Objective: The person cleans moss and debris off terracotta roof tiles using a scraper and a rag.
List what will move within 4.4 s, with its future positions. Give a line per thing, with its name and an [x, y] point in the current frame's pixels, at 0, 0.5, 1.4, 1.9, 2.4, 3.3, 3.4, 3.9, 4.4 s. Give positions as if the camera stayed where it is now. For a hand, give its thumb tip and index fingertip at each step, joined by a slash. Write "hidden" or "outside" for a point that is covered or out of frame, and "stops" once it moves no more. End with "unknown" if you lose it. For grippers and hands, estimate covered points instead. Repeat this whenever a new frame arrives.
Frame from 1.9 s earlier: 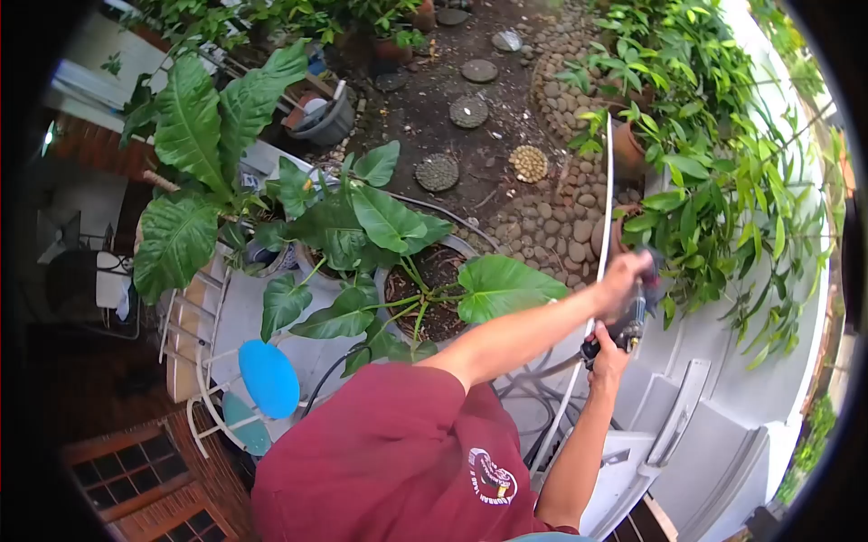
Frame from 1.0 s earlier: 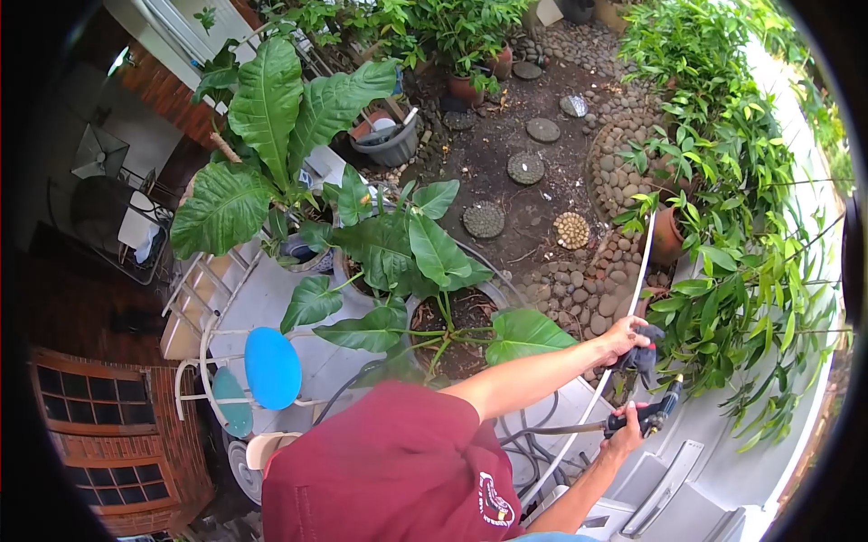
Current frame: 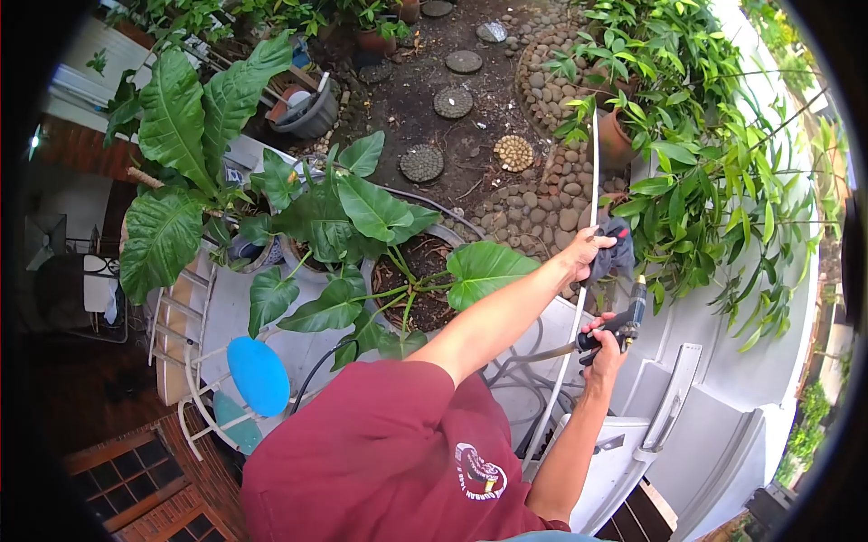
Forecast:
black hose spray gun with brass tip: [627, 321] [614, 305] [623, 330] [628, 326] [646, 337] [652, 309] [654, 312] [650, 327] [657, 330]
dark grey rag with red marks: [614, 249] [610, 245] [609, 326] [611, 333] [631, 336] [626, 315] [628, 318] [605, 264] [598, 288]
left hand: [615, 235]/[620, 230] [608, 224]/[627, 230] [619, 344]/[614, 338] [625, 338]/[628, 331] [645, 352]/[646, 337] [650, 320]/[652, 309] [650, 324]/[653, 311] [612, 253]/[611, 250] [596, 241]/[609, 261]
right hand: [596, 331]/[602, 314] [590, 331]/[592, 311] [594, 354]/[597, 332] [591, 348]/[607, 326] [607, 360]/[622, 340] [620, 335]/[624, 316] [621, 331]/[627, 315] [615, 329]/[628, 314] [623, 323]/[636, 322]

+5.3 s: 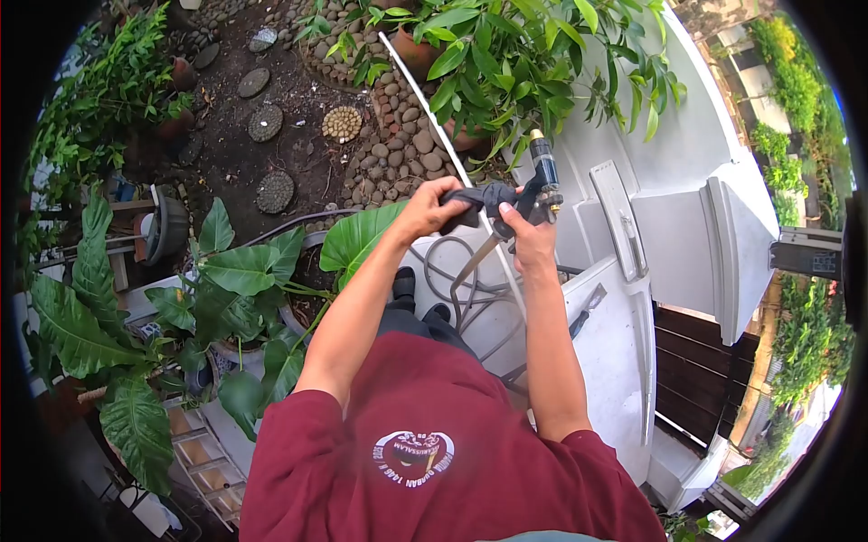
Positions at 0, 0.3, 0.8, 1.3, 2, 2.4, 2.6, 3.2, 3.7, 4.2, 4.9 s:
black hose spray gun with brass tip: [541, 183] [533, 190] [499, 174] [476, 179] [482, 179] [487, 183] [481, 186] [484, 194] [457, 195] [469, 188] [481, 190]
dark grey rag with red marks: [476, 203] [429, 164] [441, 170] [436, 154] [446, 164] [444, 160] [439, 158] [442, 172] [429, 147] [425, 160] [455, 194]
left hand: [465, 207]/[465, 203] [419, 152]/[427, 142] [448, 166]/[446, 161] [463, 175]/[451, 165] [463, 181]/[457, 176] [462, 175]/[454, 171] [465, 178]/[456, 178] [429, 155]/[437, 149] [422, 134]/[430, 135] [420, 120]/[423, 123] [478, 209]/[479, 183]
right hand: [503, 205]/[517, 191] [498, 209]/[509, 191] [463, 202]/[473, 193] [445, 210]/[453, 195] [454, 216]/[459, 198] [466, 208]/[461, 201] [454, 216]/[457, 206] [455, 210]/[455, 208] [438, 220]/[442, 219] [450, 214]/[452, 213] [476, 235]/[467, 219]

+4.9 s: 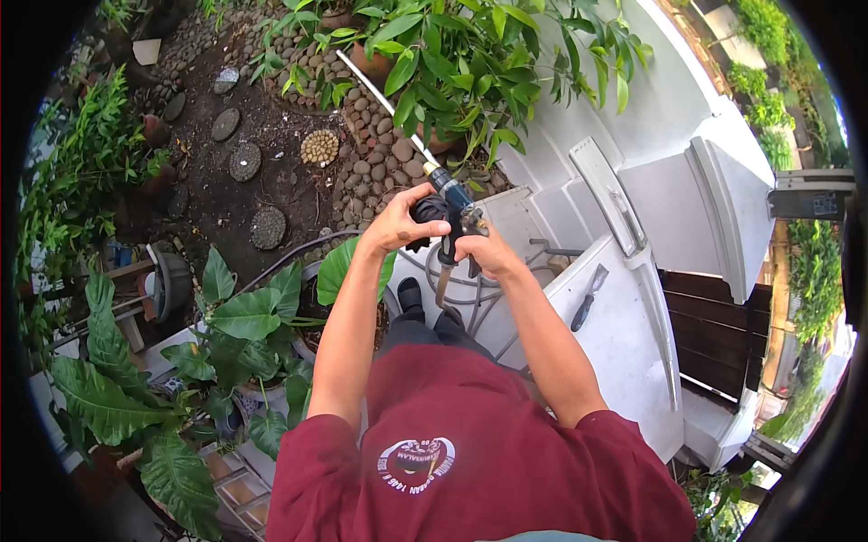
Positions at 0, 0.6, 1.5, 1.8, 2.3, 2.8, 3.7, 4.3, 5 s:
black hose spray gun with brass tip: [454, 203] [460, 202] [492, 265] [495, 276] [493, 275] [488, 258] [403, 247] [421, 232] [463, 216]
dark grey rag with red marks: [427, 215] [444, 224] [471, 282] [476, 297] [471, 296] [448, 284] [338, 213] [383, 204] [426, 245]
left hand: [451, 227]/[450, 197] [467, 220]/[461, 204] [498, 283]/[490, 261] [504, 297]/[496, 274] [505, 306]/[499, 273] [470, 294]/[463, 265] [306, 186]/[336, 183] [360, 174]/[386, 188] [429, 276]/[425, 207]
right hand: [457, 250]/[446, 235] [464, 241]/[466, 226] [532, 285]/[536, 277] [532, 293]/[536, 288] [507, 327]/[512, 269] [484, 329]/[469, 277] [422, 292]/[408, 278] [435, 284]/[420, 263] [464, 277]/[450, 242]

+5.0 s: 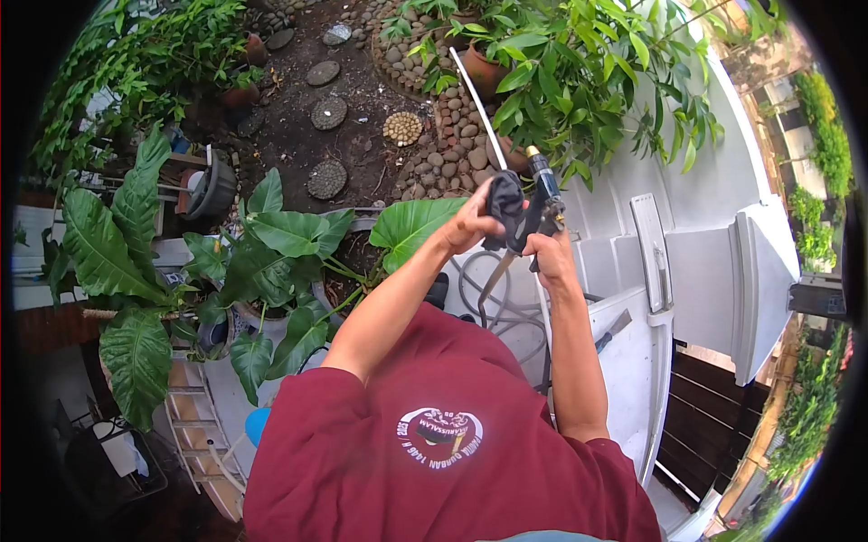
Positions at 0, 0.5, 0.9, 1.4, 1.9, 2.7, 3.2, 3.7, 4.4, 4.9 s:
black hose spray gun with brass tip: [544, 194] [545, 190] [544, 200] [547, 208] [543, 209] [533, 207] [534, 210] [534, 212] [539, 218] [539, 218]
dark grey rag with red marks: [506, 206] [518, 238] [516, 240] [519, 247] hidden hidden hidden hidden hidden hidden
left hand: [501, 230]/[514, 177] [535, 257]/[537, 210] [531, 261]/[532, 216] [531, 268]/[532, 222] [527, 269]/[526, 222] [519, 269]/[519, 221] [519, 271]/[520, 224] [517, 275]/[519, 228] [520, 281]/[526, 233] [523, 278]/[527, 231]
right hand: [527, 245]/[524, 213] [529, 238]/[544, 211] [573, 227]/[566, 235] [576, 236]/[574, 238] [571, 239]/[571, 239] [563, 237]/[561, 238] [564, 242]/[564, 240] [563, 245]/[562, 246] [567, 246]/[566, 242] [564, 253]/[568, 249]

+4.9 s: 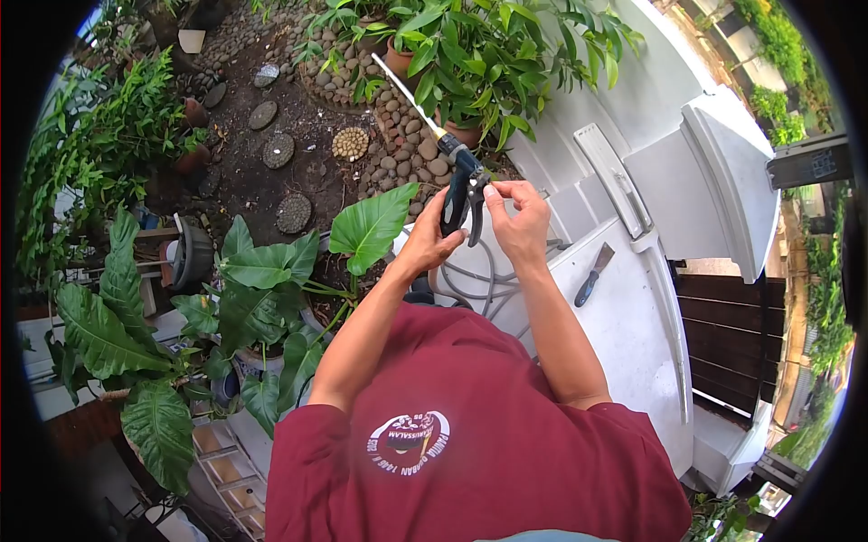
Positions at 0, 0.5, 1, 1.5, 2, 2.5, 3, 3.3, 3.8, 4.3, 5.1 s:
left hand: [466, 233]/[456, 188] [466, 234]/[457, 189] [466, 233]/[454, 190] [463, 232]/[453, 189] [471, 237]/[463, 191] [460, 236]/[450, 197] [474, 245]/[455, 193] [477, 248]/[456, 196] [484, 236]/[459, 193] [486, 228]/[462, 189] [481, 234]/[455, 194]
right hand: [490, 193]/[495, 189] [493, 189]/[496, 190] [496, 187]/[495, 190] [491, 187]/[492, 184] [457, 206]/[457, 188] [447, 204]/[466, 186] [468, 216]/[479, 207] [490, 196]/[495, 197] [493, 180]/[498, 179] [505, 180]/[507, 182] [504, 179]/[506, 181]

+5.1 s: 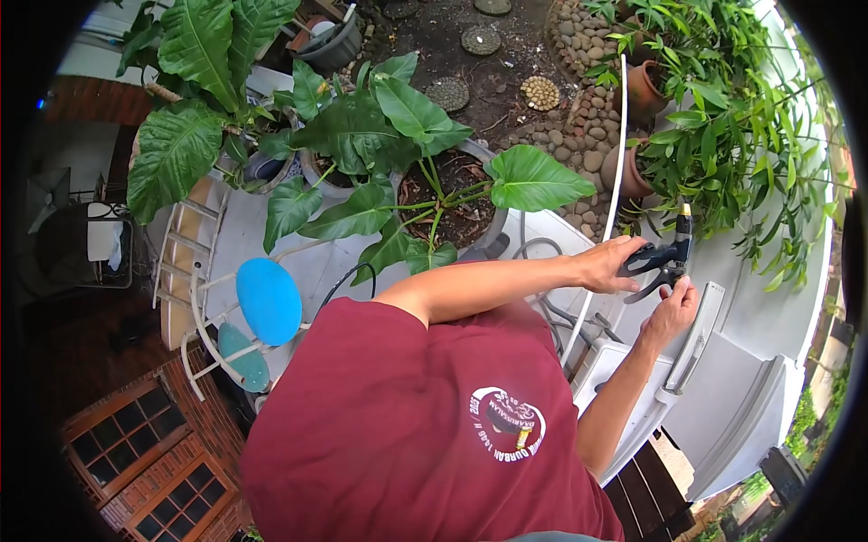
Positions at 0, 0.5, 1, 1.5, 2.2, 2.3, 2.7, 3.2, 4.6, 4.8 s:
black hose spray gun with brass tip: [669, 253] [670, 261] [672, 268] [674, 265] [673, 269] [674, 269] [675, 271] [672, 272] [664, 263] [665, 263]
left hand: [633, 292]/[645, 245] [636, 297]/[647, 252] [638, 304]/[650, 259] [639, 303]/[650, 256] [641, 304]/[652, 258] [641, 305]/[652, 260] [641, 306]/[653, 261] [638, 306]/[650, 260] [634, 300]/[643, 255] [632, 300]/[641, 255]
right hand: [681, 276]/[678, 277] [682, 287]/[681, 285] [680, 291]/[682, 290] [685, 294]/[681, 290] [683, 293]/[682, 291] [683, 295]/[682, 293] [685, 297]/[683, 294] [682, 294]/[682, 290] [678, 286]/[672, 283] [675, 288]/[670, 284]

